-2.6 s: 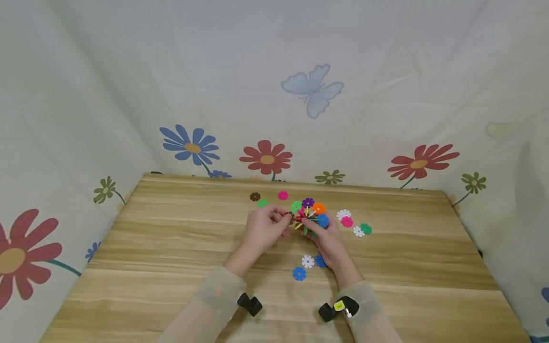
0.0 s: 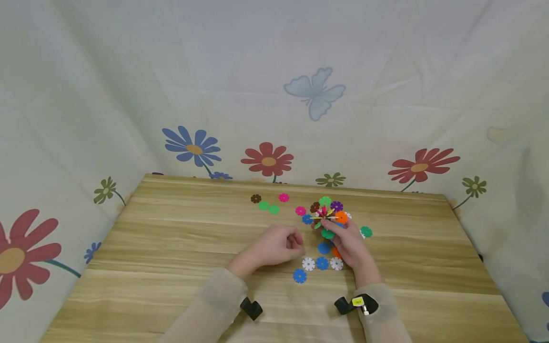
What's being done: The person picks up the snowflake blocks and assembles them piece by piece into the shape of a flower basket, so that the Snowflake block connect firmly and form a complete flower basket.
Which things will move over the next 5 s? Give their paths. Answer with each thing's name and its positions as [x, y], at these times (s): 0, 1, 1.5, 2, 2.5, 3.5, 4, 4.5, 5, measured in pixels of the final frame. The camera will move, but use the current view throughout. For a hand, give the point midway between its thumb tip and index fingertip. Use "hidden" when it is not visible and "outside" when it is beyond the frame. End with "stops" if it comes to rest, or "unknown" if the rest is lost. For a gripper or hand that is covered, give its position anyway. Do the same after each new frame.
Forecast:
multicolored snowflake block assembly: [329, 218] [320, 221] [313, 224] [312, 228] [314, 227] [329, 220] [322, 223] [316, 223] [310, 224]
brown snowflake block: [315, 207] [310, 207] [301, 211] [298, 216] [301, 215] [324, 204] [317, 207] [313, 207] [308, 207]
white snowflake block: [309, 264] [293, 224] [293, 222] [293, 227] [297, 226] [315, 209] [308, 213] [303, 212] [298, 212]
blue snowflake block: [300, 276] [300, 276] [300, 276] [300, 276] [300, 276] [299, 273] [299, 258] [292, 222] [293, 224]
left hand: [295, 245] [285, 222] [284, 220] [286, 224] [289, 221] [291, 268] [289, 256] [282, 219] [283, 223]
right hand: [313, 216] [303, 217] [297, 218] [294, 221] [298, 221] [314, 216] [308, 218] [302, 216] [296, 217]

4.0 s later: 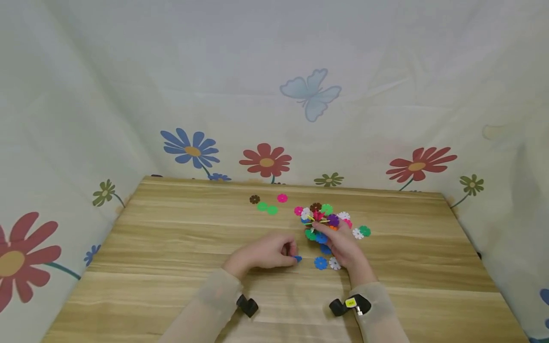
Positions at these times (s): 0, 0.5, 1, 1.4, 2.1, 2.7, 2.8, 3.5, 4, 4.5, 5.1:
multicolored snowflake block assembly: [320, 223] [315, 223] [309, 224] [308, 228] [306, 222] [305, 218] [305, 217] [303, 222] [304, 224] stops
brown snowflake block: [316, 207] [311, 207] [306, 207] [305, 212] hidden hidden hidden hidden hidden hidden hidden
white snowflake block: [306, 213] [301, 212] [296, 212] [293, 217] hidden hidden hidden hidden hidden hidden hidden
blue snowflake block: [297, 258] [290, 222] [291, 224] [291, 227] hidden hidden hidden hidden hidden hidden hidden
left hand: [287, 256] [280, 219] [281, 223] [284, 226] [280, 215] [279, 211] [278, 209] [279, 215] [279, 217] [249, 195] [246, 200]
right hand: [306, 218] [300, 216] [295, 217] [294, 218] [297, 216] [299, 212] [300, 213] [297, 216] stops

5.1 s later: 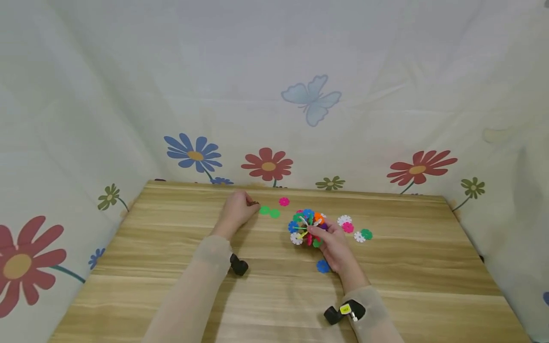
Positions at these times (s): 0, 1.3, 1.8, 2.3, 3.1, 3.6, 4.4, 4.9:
brown snowflake block: [258, 204] [290, 223] [292, 226] stops
left hand: [249, 203] [281, 225] [285, 228] stops

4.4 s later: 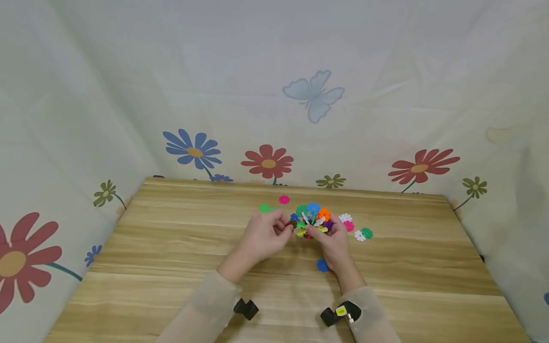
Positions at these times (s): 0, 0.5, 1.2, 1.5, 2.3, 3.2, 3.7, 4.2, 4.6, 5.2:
brown snowflake block: [293, 225] [294, 227] [304, 216] [305, 217] [298, 222] [294, 214] [293, 214] [306, 209] [307, 208] [311, 207]
light green snowflake block: [265, 209] [265, 209] [265, 209] [265, 208] [282, 220] [293, 228] [294, 226] [296, 214] [297, 213] [300, 210]
light green snowflake block: [275, 211] [275, 211] [275, 211] [275, 211] [275, 211] [275, 211] [275, 211] [275, 211] [275, 211] [282, 225]
left hand: [284, 228] [285, 229] [260, 212] [259, 207] [275, 219] [285, 230] [285, 227] unknown

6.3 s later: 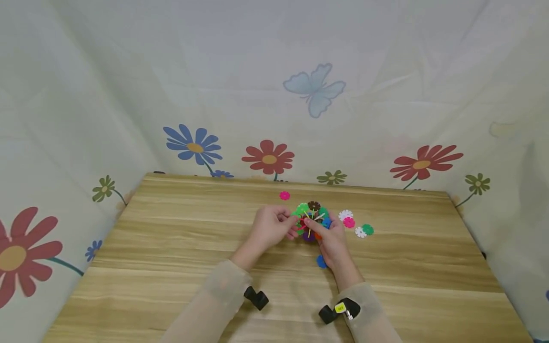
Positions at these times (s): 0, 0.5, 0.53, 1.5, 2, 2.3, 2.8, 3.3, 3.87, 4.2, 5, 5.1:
multicolored snowflake block assembly: [312, 221] [314, 220] [314, 220] [316, 215] [314, 216] [310, 218] [309, 220] [312, 218] [332, 213] [331, 212] [319, 214] [317, 215]
brown snowflake block: [314, 206] [317, 203] [317, 204] [325, 199] [324, 201] [319, 203] [318, 207] [323, 205] [345, 202] [345, 202] [334, 212] [331, 213]
light green snowflake block: [303, 209] [305, 206] [306, 206] [314, 200] [313, 200] [308, 201] [307, 204] [312, 202] [336, 196] [335, 196] [327, 202] [324, 204]
light green snowflake block: [296, 217] [299, 215] [300, 214] [306, 205] [303, 205] [297, 206] [296, 208] [299, 204] [324, 196] [324, 196] [316, 197] [313, 198]
pink snowflake block: [285, 195] [285, 195] [285, 195] [282, 202] [290, 219] [294, 220] [296, 222] [299, 217] [320, 205] [319, 204] [307, 205] [305, 206]
blue snowflake block: [322, 261] [322, 261] [322, 261] [322, 261] [322, 261] [322, 261] [322, 261] [322, 261] [322, 261] [324, 261] [296, 213] [295, 213]
left hand: [289, 219] [288, 215] [287, 214] [275, 204] [283, 218] [287, 217] [289, 220] [291, 216] [310, 252] [316, 259] [289, 215] [289, 214]
right hand: [300, 213] [304, 212] [305, 212] [310, 208] [307, 209] [302, 211] [300, 213] [303, 213] [322, 208] [324, 208] [307, 210] [304, 210]

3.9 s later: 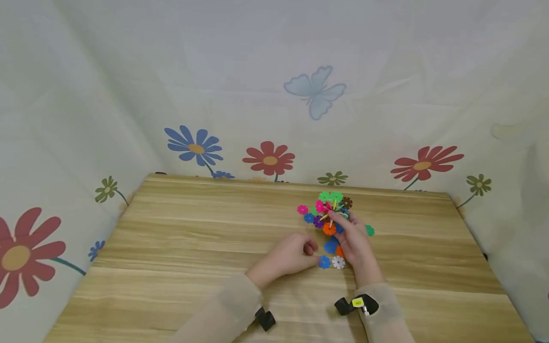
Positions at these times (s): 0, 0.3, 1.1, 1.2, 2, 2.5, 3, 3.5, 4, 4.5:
multicolored snowflake block assembly: [332, 213] [332, 212] [319, 215] [317, 216] [315, 215] [314, 216] [315, 215] [342, 213] [354, 214] [335, 213]
brown snowflake block: [346, 203] [345, 203] [335, 213] [332, 214] [329, 213] [328, 216] [329, 217] hidden hidden hidden
light green snowflake block: [336, 197] [335, 196] [328, 203] [325, 204] [323, 203] [322, 205] [324, 206] [358, 207] [370, 209] [350, 209]
light green snowflake block: [324, 197] [324, 196] [316, 198] [314, 199] [312, 198] [310, 200] [314, 199] [349, 197] [363, 199] [344, 199]
pink snowflake block: [320, 206] [320, 205] [307, 205] [305, 206] [303, 205] [301, 208] [302, 203] [337, 198] [351, 199] [332, 198]
blue snowflake block: [324, 262] [324, 261] [296, 214] [296, 214] [296, 217] [298, 220] [297, 213] [330, 206] [342, 205] [322, 203]
blue snowflake block: [330, 247] [330, 247] [330, 247] [330, 247] [330, 247] [330, 247] [330, 247] [330, 247] [331, 246] [307, 242]
left hand: [310, 252] [316, 259] [289, 215] [289, 215] [289, 217] [292, 220] [292, 213] [307, 232] [322, 241] [299, 238]
right hand: [323, 208] [324, 209] [308, 211] [304, 211] [302, 209] [300, 213] [309, 212] [336, 208] [345, 208] [326, 207]

